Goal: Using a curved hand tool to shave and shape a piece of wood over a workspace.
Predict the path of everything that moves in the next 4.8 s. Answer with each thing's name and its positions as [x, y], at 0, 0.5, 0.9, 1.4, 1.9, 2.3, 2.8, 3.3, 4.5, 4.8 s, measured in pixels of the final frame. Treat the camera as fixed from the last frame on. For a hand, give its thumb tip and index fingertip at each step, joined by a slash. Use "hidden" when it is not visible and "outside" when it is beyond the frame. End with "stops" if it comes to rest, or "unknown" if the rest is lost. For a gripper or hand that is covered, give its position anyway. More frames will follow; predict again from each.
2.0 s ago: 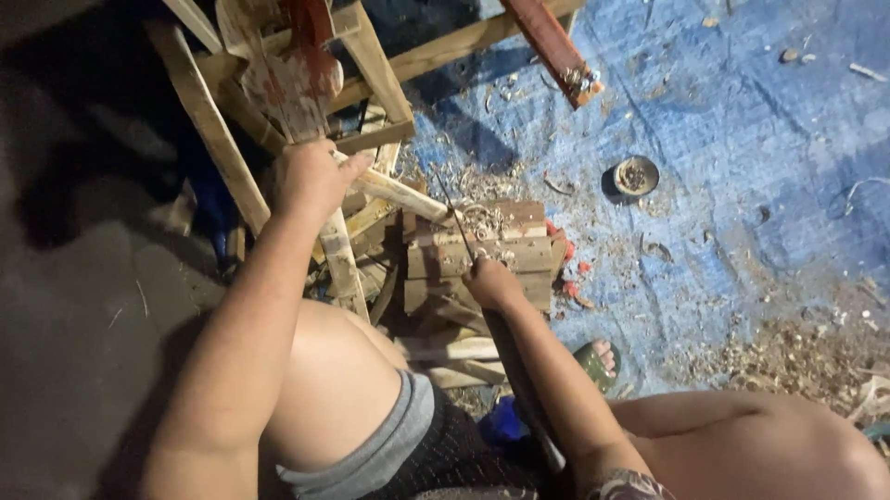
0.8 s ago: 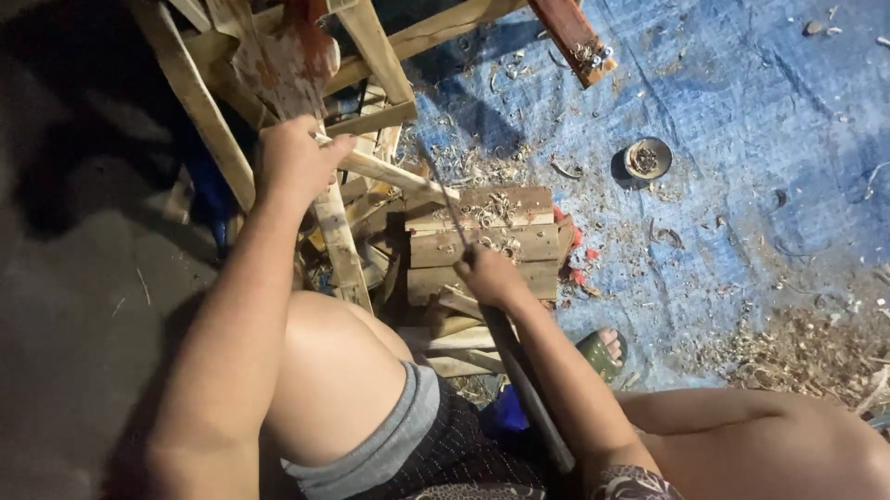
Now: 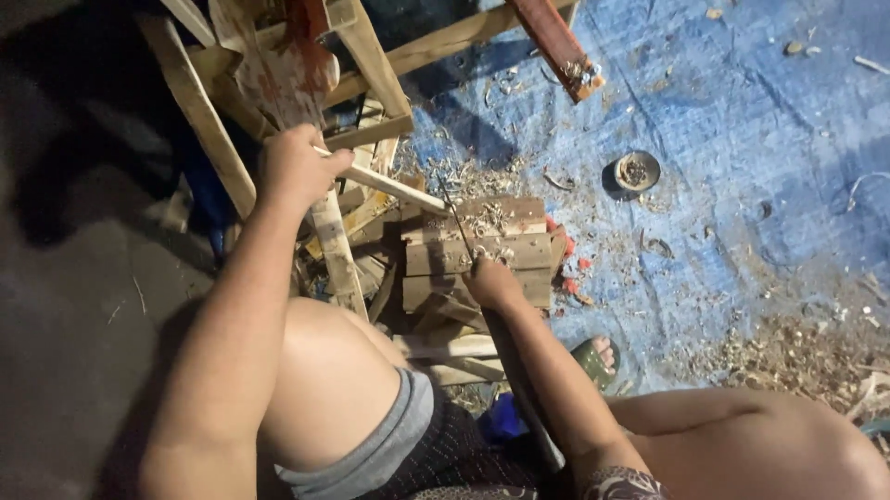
pale wooden piece: [377, 181] [383, 182] [387, 187] [379, 186] [388, 186] [413, 200] [430, 212] [432, 224] [405, 197] [402, 198]
long-handled curved billhook knife: [474, 260] [471, 261] [459, 266] [466, 264] [483, 262] [485, 289] [632, 327] [572, 307] [436, 251] [481, 234]
left hand: [342, 160]/[321, 158] [346, 165]/[324, 156] [352, 169]/[330, 158] [355, 175]/[333, 160] [360, 171]/[333, 159] [406, 187]/[378, 171] [423, 198]/[410, 176] [416, 220]/[420, 196] [375, 221]/[372, 225] [373, 225]/[370, 230]
right hand: [463, 278]/[474, 278] [461, 277]/[471, 278] [449, 278]/[456, 278] [456, 274]/[466, 274] [466, 276]/[477, 279] [477, 307]/[479, 297] [600, 371]/[591, 341] [561, 333]/[548, 318] [434, 275]/[442, 262] [475, 249]/[483, 253]

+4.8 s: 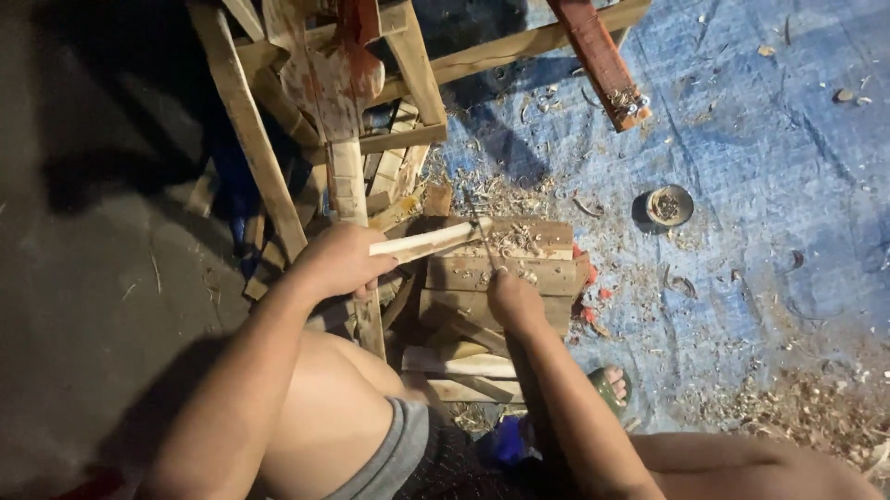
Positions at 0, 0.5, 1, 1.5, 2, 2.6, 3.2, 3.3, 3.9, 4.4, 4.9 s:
pale wooden piece: [420, 243] [420, 239] [421, 238] [419, 229] [423, 238] [426, 236] [424, 242] [426, 231] [439, 245] [443, 250] [432, 240]
long-handled curved billhook knife: [495, 272] [481, 274] [501, 274] [481, 266] [488, 276] [495, 271] [484, 279] [460, 278] [460, 282] [477, 279] [444, 301]
left hand: [388, 270]/[384, 272] [385, 257]/[385, 258] [389, 252]/[387, 251] [380, 233]/[378, 228] [387, 236]/[386, 231] [390, 240]/[387, 235] [386, 235]/[380, 225] [387, 232]/[382, 227] [398, 253]/[403, 241] [407, 254]/[392, 247] [402, 252]/[384, 245]
right hand: [488, 288]/[496, 291] [484, 294]/[490, 292] [505, 289]/[507, 290] [484, 281]/[488, 283] [490, 282]/[496, 283] [494, 285]/[499, 287] [486, 298]/[491, 297] [461, 307]/[470, 302] [464, 299]/[471, 302] [475, 301]/[481, 296] [447, 324]/[456, 313]

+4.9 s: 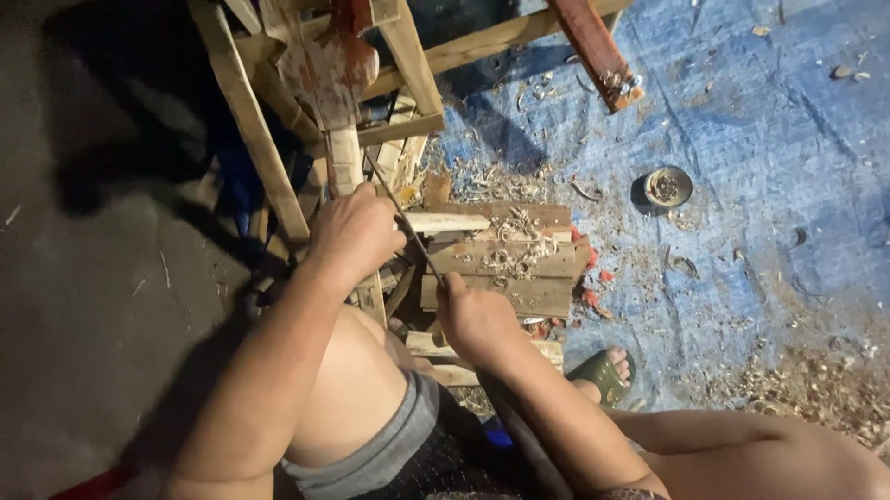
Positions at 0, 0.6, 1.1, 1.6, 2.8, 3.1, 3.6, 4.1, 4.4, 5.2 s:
pale wooden piece: [430, 222] [428, 222] [430, 221] [438, 221] [435, 217] [440, 221] [434, 224] [423, 211] stops
long-handled curved billhook knife: [442, 282] [456, 269] [460, 269] [458, 269] [487, 256] [459, 265] [473, 264] [490, 261] [479, 260] [465, 265]
left hand: [400, 233]/[383, 227] [396, 235]/[384, 206] [396, 219]/[395, 168] [401, 226]/[395, 201] [401, 225]/[393, 215] [403, 227]/[395, 218] [398, 221]/[395, 207] [394, 220]/[389, 206] [391, 208]/[381, 199] [379, 207]/[379, 194]
right hand: [445, 304]/[454, 294] [459, 293]/[468, 287] [455, 293]/[463, 283] [455, 292]/[463, 283] [480, 274]/[484, 273] [459, 291]/[465, 281] [472, 278]/[477, 280] [483, 275]/[490, 280] [477, 272]/[485, 276] [470, 281]/[476, 281]

